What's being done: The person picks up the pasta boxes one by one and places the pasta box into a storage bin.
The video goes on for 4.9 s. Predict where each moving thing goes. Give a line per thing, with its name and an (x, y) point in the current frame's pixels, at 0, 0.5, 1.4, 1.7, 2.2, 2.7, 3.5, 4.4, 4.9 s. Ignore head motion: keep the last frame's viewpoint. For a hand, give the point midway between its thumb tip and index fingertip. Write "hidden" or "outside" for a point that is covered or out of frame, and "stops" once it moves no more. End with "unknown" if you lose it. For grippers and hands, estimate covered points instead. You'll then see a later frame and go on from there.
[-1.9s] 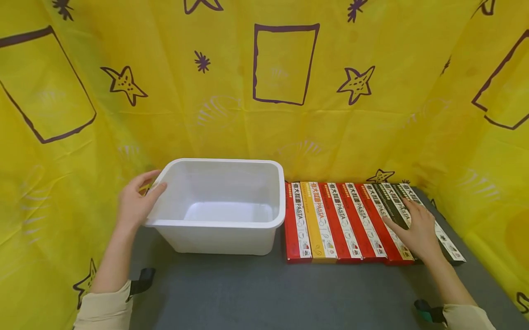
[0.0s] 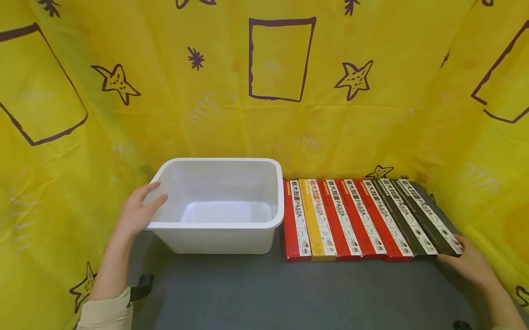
black pasta box: (427, 216) (434, 212) (433, 196) (400, 184) (352, 174) (297, 175) (243, 191) (225, 203) (231, 221)
right hand: (448, 244) (455, 229) (476, 208) (449, 195) (405, 180) (349, 168) (276, 171) (227, 189) (243, 184)

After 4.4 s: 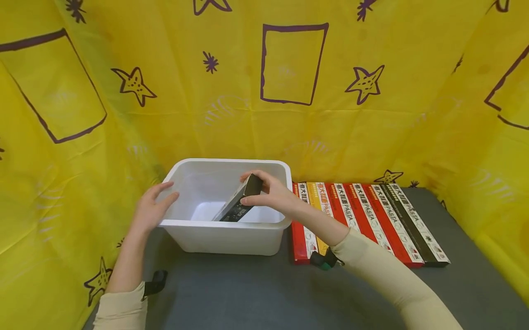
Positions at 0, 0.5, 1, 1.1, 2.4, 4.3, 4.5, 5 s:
black pasta box: (238, 202) (241, 219) stops
black pasta box: (415, 223) (415, 223) (415, 223) (415, 223) (415, 223) (413, 213) (415, 212) (419, 210)
right hand: (238, 189) (254, 185) (306, 193) (317, 198) (405, 221) (432, 248) (434, 243) (434, 235)

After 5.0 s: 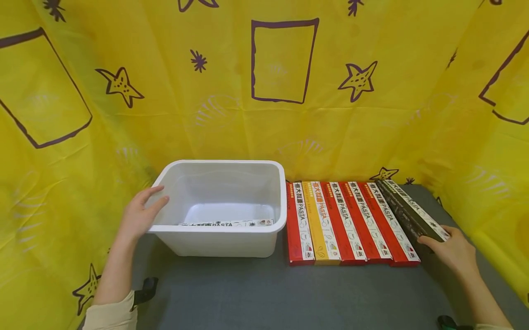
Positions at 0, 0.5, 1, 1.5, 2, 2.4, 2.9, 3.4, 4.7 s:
black pasta box: (412, 213) (412, 201) (399, 190) (379, 179) (350, 172) (322, 173) (281, 176) (248, 184) (229, 210)
right hand: (430, 233) (433, 224) (422, 211) (404, 201) (378, 193) (351, 191) (312, 187) (274, 182) (255, 175)

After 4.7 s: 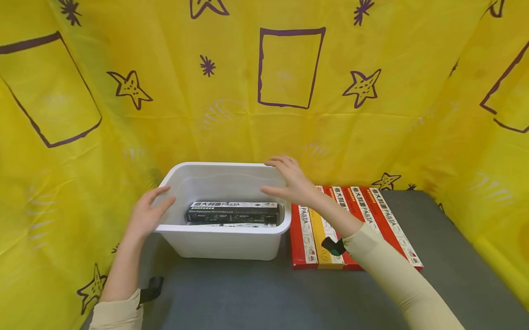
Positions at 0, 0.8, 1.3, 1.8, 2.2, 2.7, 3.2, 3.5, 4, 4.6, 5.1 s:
red pasta box: (392, 226) (392, 226) (392, 226) (392, 226) (392, 226) (392, 226) (393, 220) (391, 220) (390, 220) (398, 218) (398, 213)
right hand: (260, 177) (316, 193) (342, 204) (368, 221) (383, 231) (395, 243) (402, 253) (400, 254) (399, 254) (409, 245) (411, 236)

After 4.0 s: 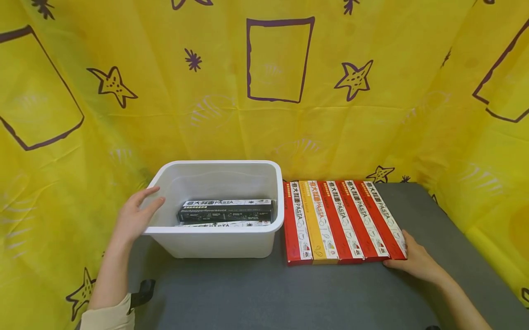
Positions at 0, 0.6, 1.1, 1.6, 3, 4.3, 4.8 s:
red pasta box: (381, 219) (389, 217) (389, 212) (390, 207) (346, 180) (270, 183) (247, 199)
right hand: (393, 248) (403, 238) (405, 230) (407, 225) (375, 196) (308, 183) (281, 189)

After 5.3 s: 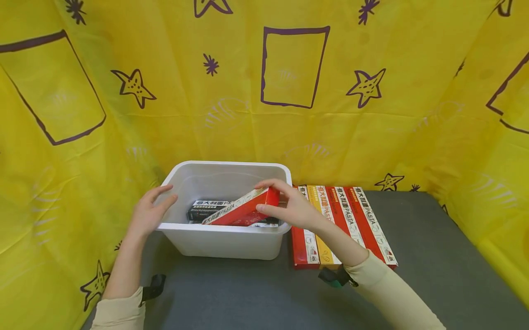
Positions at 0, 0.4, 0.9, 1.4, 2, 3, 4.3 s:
red pasta box: (242, 208) (229, 221) stops
red pasta box: (370, 225) (370, 225) (370, 225) (370, 225) (370, 225) (369, 223) (381, 218)
right hand: (255, 197) (258, 192) (297, 196) (332, 209) (354, 223) (376, 250) (389, 236)

